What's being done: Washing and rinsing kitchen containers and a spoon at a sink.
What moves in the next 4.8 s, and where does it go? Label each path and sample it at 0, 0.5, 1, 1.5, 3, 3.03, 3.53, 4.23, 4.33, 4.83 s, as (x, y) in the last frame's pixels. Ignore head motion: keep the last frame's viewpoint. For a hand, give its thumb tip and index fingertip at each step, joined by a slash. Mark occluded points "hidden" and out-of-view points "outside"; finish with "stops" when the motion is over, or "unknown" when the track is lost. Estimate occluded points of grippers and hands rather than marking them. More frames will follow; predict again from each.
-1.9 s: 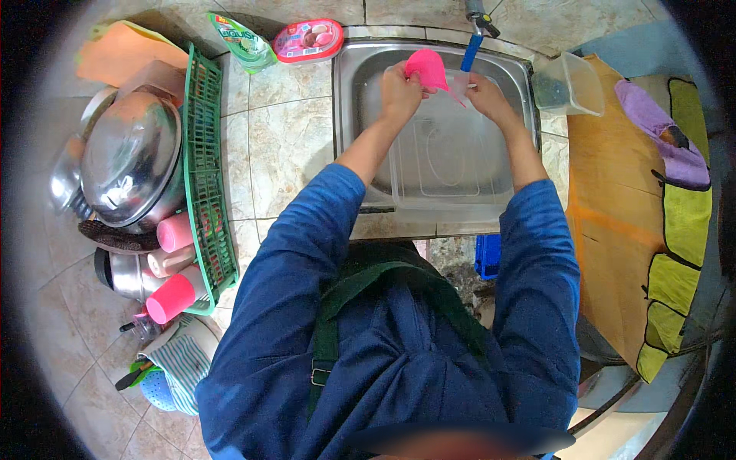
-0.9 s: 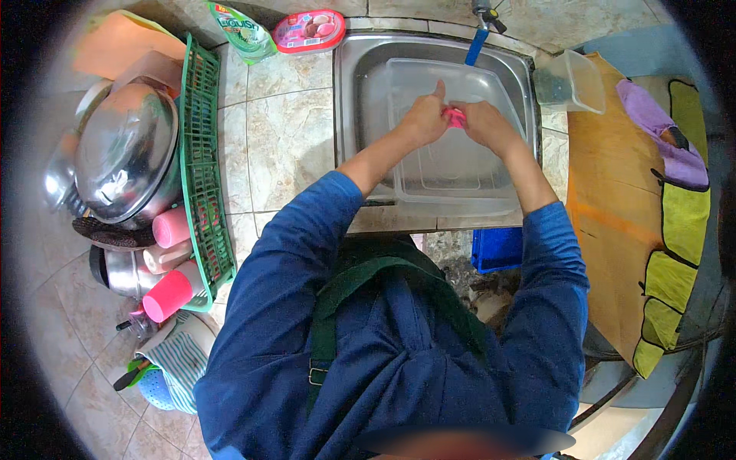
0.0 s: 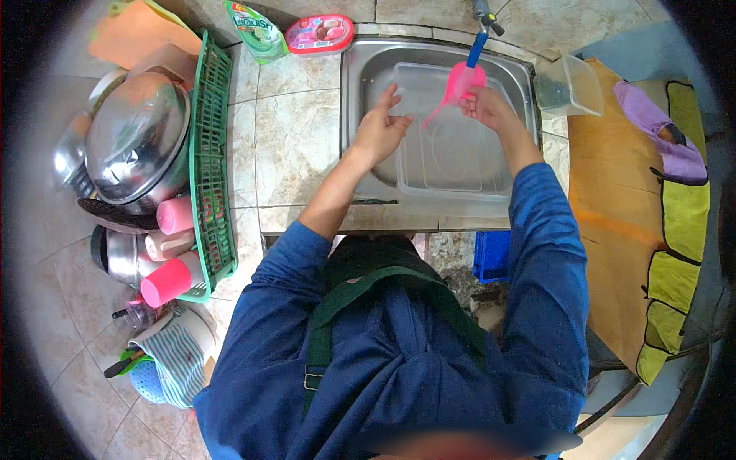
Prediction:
pink plastic rice spoon: (457, 89) (478, 84) (472, 77) (461, 104) (589, 257) (607, 255) (634, 280) (607, 214) (617, 219) (590, 239)
left hand: (409, 118)/(391, 86) (419, 115)/(412, 88) (454, 112)/(455, 102) (445, 135)/(449, 134) (494, 136)/(480, 112) (493, 138)/(479, 112) (594, 197)/(590, 165) (626, 200)/(626, 168) (624, 208)/(624, 168) (615, 207)/(621, 170)
right hand: (468, 86)/(462, 87) (489, 82)/(480, 81) (486, 75)/(473, 76) (462, 125)/(457, 113) (581, 260)/(601, 251) (586, 259)/(607, 252) (642, 293)/(636, 218) (582, 243)/(593, 210) (609, 248)/(620, 225) (585, 258)/(606, 255)

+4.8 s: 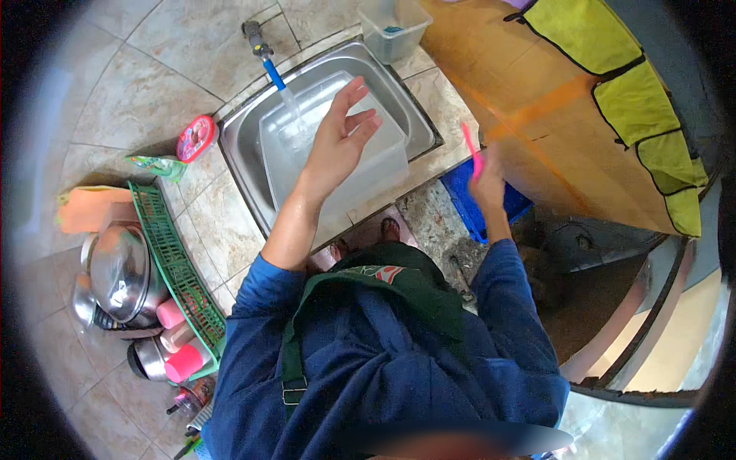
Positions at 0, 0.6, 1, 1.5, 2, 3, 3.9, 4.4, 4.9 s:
pink plastic rice spoon: (475, 156) (438, 128) (320, 144) (285, 135) (306, 109) (201, 450) outside (226, 458) (210, 448)
large clear plastic container: (333, 152) (333, 152) (333, 152) (333, 152) (333, 152) (349, 144) (361, 156) (327, 164) (332, 159)
left hand: (373, 124)/(358, 86) (364, 139)/(364, 111) (275, 137)/(262, 124) (265, 154)/(267, 152) (289, 137)/(288, 127) outside outside outside (215, 362)/(212, 344)
right hand: (483, 179)/(512, 158) (432, 140)/(409, 104) (293, 156)/(278, 151) (271, 142)/(269, 134) (266, 156)/(259, 142) (310, 154)/(311, 143) (349, 247)/(344, 229) (295, 197)/(303, 199) (337, 205)/(339, 202)

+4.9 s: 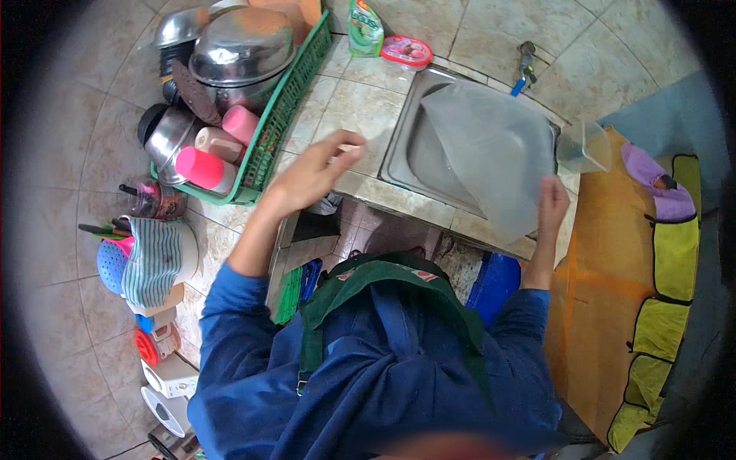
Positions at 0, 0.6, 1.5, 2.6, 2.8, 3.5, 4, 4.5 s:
large clear plastic container: (492, 155) (510, 191) (515, 160) (508, 134) (514, 132) (493, 114) (512, 133) (503, 127)
left hand: (355, 152)/(358, 141) (492, 136)/(489, 145) (521, 76)/(503, 90) (535, 71)/(518, 77) (554, 80)/(538, 83) (552, 87)/(538, 90) (542, 69)/(524, 69) (582, 97)/(563, 91)
right hand: (544, 180)/(540, 180) (545, 186)/(560, 188) (607, 168)/(597, 178) (595, 127)/(584, 133) (565, 110)/(564, 116) (586, 129)/(575, 133) (599, 141)/(589, 148) (566, 116)/(562, 130)

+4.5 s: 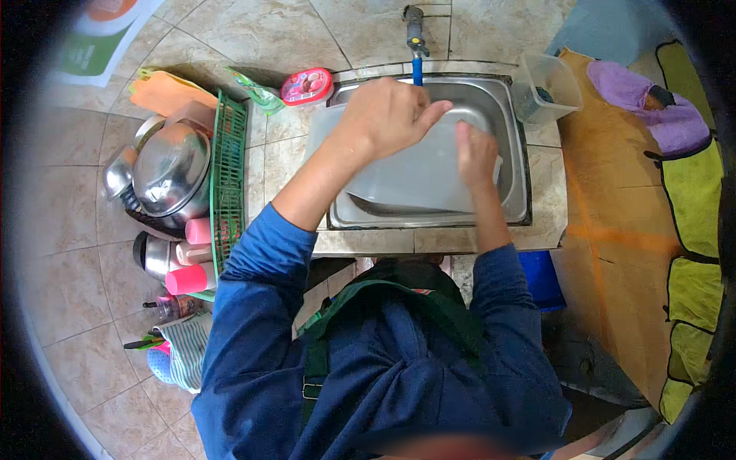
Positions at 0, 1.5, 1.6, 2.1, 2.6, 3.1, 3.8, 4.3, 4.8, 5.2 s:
large clear plastic container: (405, 159) (392, 196) (393, 189) (388, 165) (411, 165) (402, 164) (416, 172) (403, 155) (401, 168) (390, 153)
left hand: (438, 102)/(410, 109) (325, 160)/(340, 163) (322, 160)/(341, 164) (315, 189)/(338, 178) (329, 192)/(351, 194) (347, 172)/(370, 169) (349, 143)/(359, 152) (330, 167)/(353, 162) (343, 154)/(355, 162) (333, 163)/(356, 161)
right hand: (450, 126)/(460, 141) (488, 152)/(488, 159) (472, 143)/(483, 149) (440, 214)/(436, 204) (467, 201)/(460, 194) (466, 223)/(453, 207) (490, 205)/(487, 198) (450, 200)/(440, 189) (453, 198)/(452, 188) (456, 210)/(442, 192)

